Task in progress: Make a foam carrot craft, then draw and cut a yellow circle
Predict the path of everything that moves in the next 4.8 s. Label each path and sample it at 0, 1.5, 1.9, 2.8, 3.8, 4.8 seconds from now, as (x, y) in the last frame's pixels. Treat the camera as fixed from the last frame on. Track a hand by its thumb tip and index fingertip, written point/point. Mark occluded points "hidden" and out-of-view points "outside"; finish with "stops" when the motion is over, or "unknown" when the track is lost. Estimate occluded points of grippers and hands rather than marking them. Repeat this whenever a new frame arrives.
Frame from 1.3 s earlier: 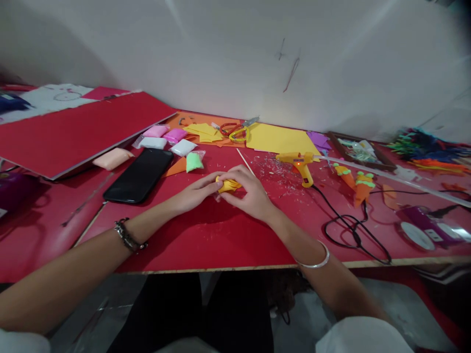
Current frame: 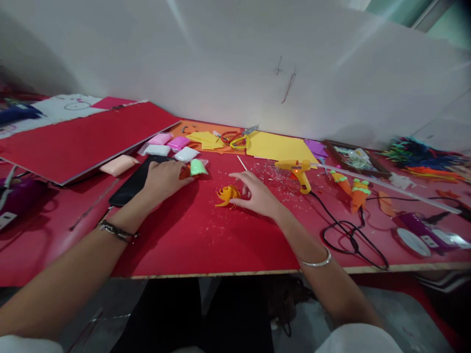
orange foam cone: (185, 172) (193, 172) (200, 177) (210, 175) (208, 179) (209, 180)
yellow hot glue gun: (297, 171) (300, 156) (269, 154) (249, 164) (246, 170) (250, 166)
left hand: (195, 178)/(185, 173) (212, 183)/(201, 175) (214, 186)/(208, 181) (208, 181)/(211, 173) (204, 182)/(207, 173) (203, 182)/(204, 173)
right hand: (233, 200)/(230, 177) (300, 169)/(303, 165) (264, 171)/(270, 166) (244, 184)/(255, 174) (252, 186)/(253, 181) (260, 180)/(258, 171)

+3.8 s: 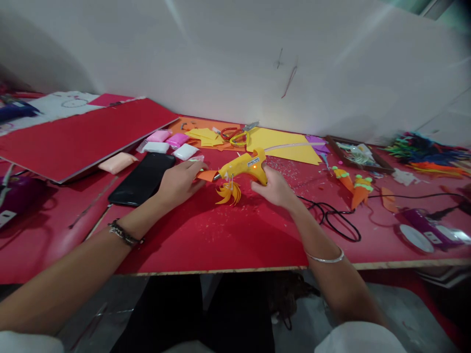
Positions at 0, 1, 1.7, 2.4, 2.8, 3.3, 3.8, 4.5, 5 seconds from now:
left hand: (204, 179)/(206, 170) (202, 179)/(204, 170) (204, 182)/(203, 170) (208, 186)/(208, 181) (208, 186)/(210, 183) (210, 189)/(211, 186) (211, 191)/(210, 191) (207, 190)/(203, 191) (203, 184)/(203, 182)
right hand: (252, 182)/(254, 178) (261, 176)/(259, 167) (254, 181)/(258, 165) (259, 176)/(259, 158) (260, 174)/(260, 154) (250, 176)/(256, 156) (248, 178)/(254, 159) (257, 176)/(257, 161) (256, 176)/(260, 159)

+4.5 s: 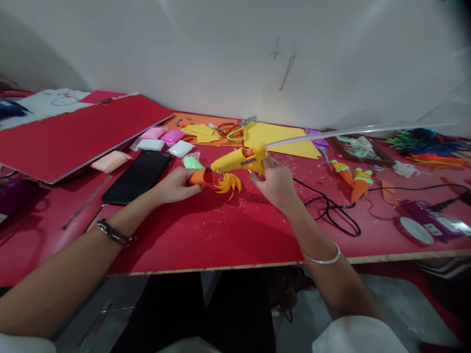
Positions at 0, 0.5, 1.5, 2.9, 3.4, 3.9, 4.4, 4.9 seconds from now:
yellow hot glue gun: (243, 160) (243, 160) (243, 159) (281, 145) (290, 155) (288, 154) (289, 158) (289, 158)
left hand: (203, 187)/(199, 188) (199, 182)/(199, 179) (199, 177)/(191, 171) (198, 175)/(192, 172) (200, 177)/(194, 174) (199, 178)/(193, 176) (199, 179)/(194, 177) (201, 181)/(196, 180)
right hand: (254, 172)/(254, 156) (253, 172)/(256, 154) (251, 175)/(250, 163) (272, 160)/(283, 154) (289, 166)/(295, 163) (276, 167)/(282, 175) (233, 177)/(225, 174) (237, 176)/(235, 175)

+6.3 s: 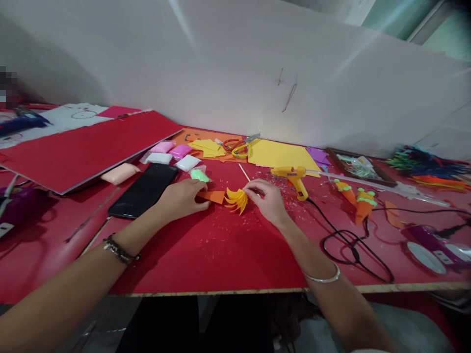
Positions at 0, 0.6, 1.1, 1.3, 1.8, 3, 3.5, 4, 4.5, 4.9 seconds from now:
yellow fringed foam roll: (236, 200) (233, 201) (239, 197) (238, 195) (226, 219) (218, 201) (221, 203) (225, 206) stops
left hand: (208, 202)/(206, 192) (208, 200)/(207, 193) (210, 202)/(206, 191) (214, 199)/(211, 181) (226, 208)/(235, 205) (226, 211)/(228, 197) (225, 209)/(230, 194) (224, 214)/(236, 195) (226, 217)/(236, 193) (229, 216)/(238, 195)
right hand: (247, 190)/(244, 191) (242, 198)/(233, 193) (250, 189)/(248, 190) (250, 189)/(249, 189) (235, 206)/(233, 206) (229, 214)/(226, 194) (223, 220)/(218, 196) (224, 216)/(217, 200) (224, 219)/(221, 205) (229, 211)/(218, 205)

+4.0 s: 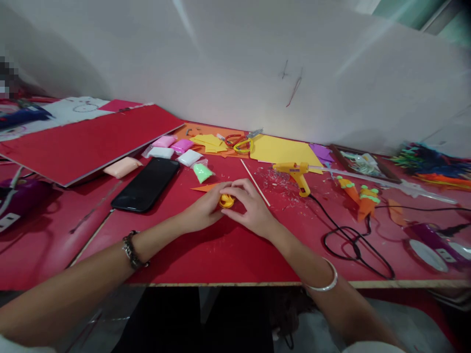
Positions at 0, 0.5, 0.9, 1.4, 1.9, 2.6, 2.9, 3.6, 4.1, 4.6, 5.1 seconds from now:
yellow fringed foam roll: (227, 201) (229, 204) (229, 202) (233, 196) (235, 195) (238, 192) (240, 191) (244, 187) stops
orange foam cone: (205, 188) (205, 188) (205, 188) (205, 188) (205, 188) (205, 188) (217, 188) (220, 184) (227, 191) stops
left hand: (226, 209)/(237, 190) (227, 211)/(237, 188) (230, 211)/(240, 190) (230, 204)/(235, 184) (231, 198)/(229, 194) (229, 193)/(229, 188) (220, 200)/(221, 181) (217, 191)/(221, 183) (226, 200)/(229, 186) (227, 202)/(231, 184) (224, 201)/(233, 183)
right hand: (225, 210)/(219, 194) (225, 213)/(222, 200) (230, 206)/(220, 200) (234, 201)/(226, 195) (233, 201)/(226, 193) (234, 198)/(230, 191) (236, 196)/(233, 189) (240, 190)/(239, 183) (240, 190)/(240, 183) stops

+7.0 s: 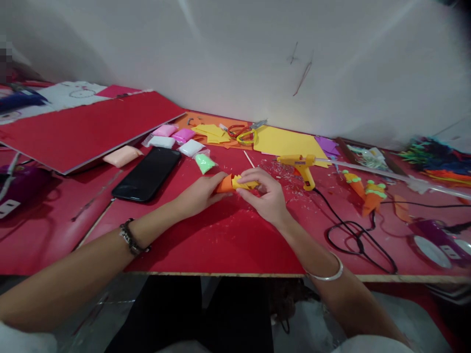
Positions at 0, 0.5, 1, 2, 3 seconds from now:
right hand: (241, 189)/(239, 184) (239, 192)/(236, 186) (240, 189)/(237, 184) (240, 189)/(235, 180) (233, 198)/(239, 159)

